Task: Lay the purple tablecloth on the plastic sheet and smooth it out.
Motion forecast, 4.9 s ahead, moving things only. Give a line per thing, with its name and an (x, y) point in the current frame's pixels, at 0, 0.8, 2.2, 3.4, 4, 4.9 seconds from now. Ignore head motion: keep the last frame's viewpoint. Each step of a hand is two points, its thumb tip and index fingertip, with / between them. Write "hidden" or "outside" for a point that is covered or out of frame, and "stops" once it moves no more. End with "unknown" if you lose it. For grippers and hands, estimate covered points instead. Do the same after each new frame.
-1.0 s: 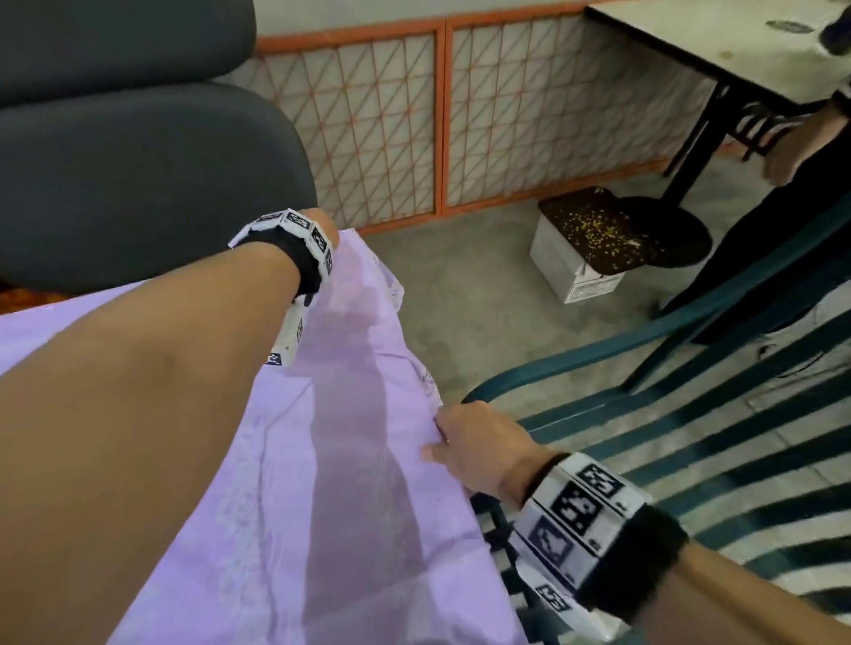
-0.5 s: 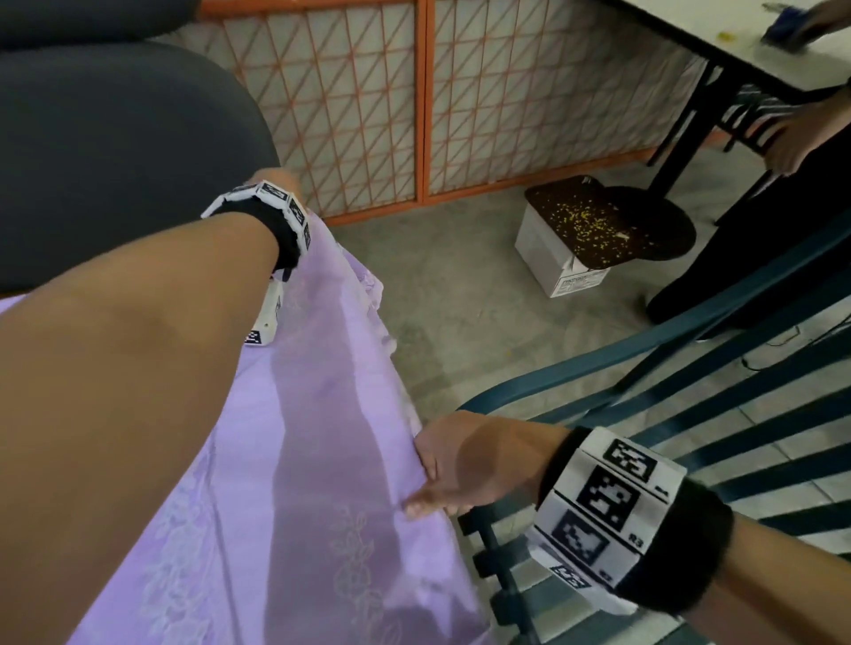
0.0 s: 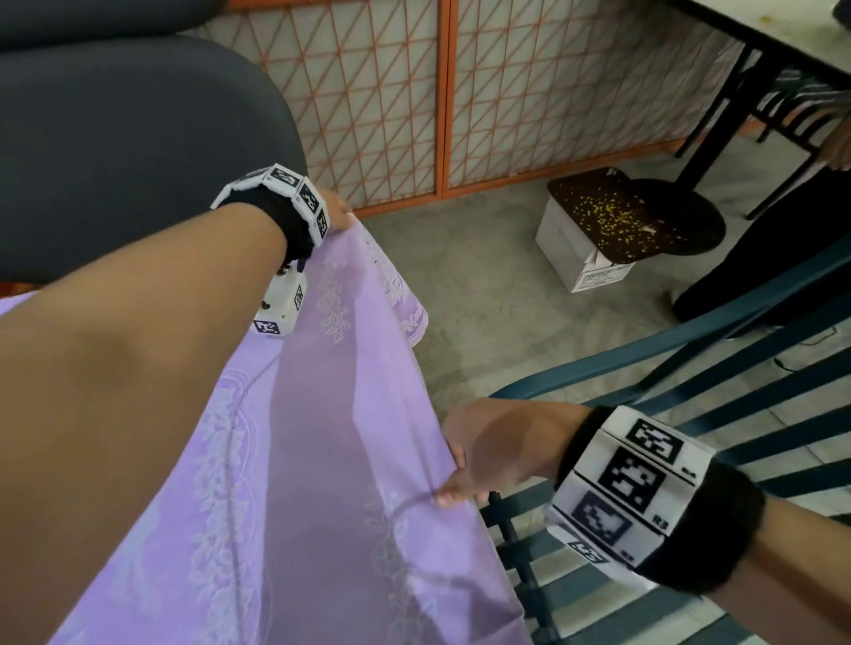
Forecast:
purple tablecloth with lace pattern: (286, 485) (182, 572) outside outside outside outside
left hand: (345, 218)/(334, 213) (322, 324)/(309, 285) outside unknown
right hand: (427, 498)/(471, 493) (447, 432)/(461, 471) outside outside outside outside

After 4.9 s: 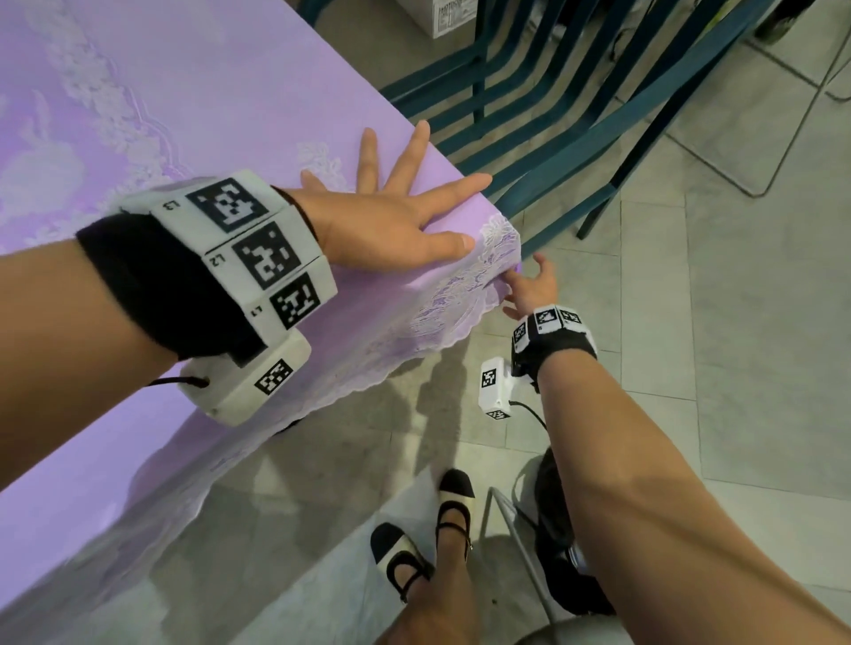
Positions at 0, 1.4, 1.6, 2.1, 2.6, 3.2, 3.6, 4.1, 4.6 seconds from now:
purple tablecloth with lace pattern: (173, 140) outside outside outside outside outside outside outside outside
left hand: (477, 239)/(487, 175) (160, 215)/(153, 168) outside outside outside outside outside outside outside
right hand: (499, 271)/(531, 258) (323, 115)/(305, 107) (143, 270)/(149, 244) (26, 299)/(39, 237) (82, 286)/(67, 219) outside outside outside outside

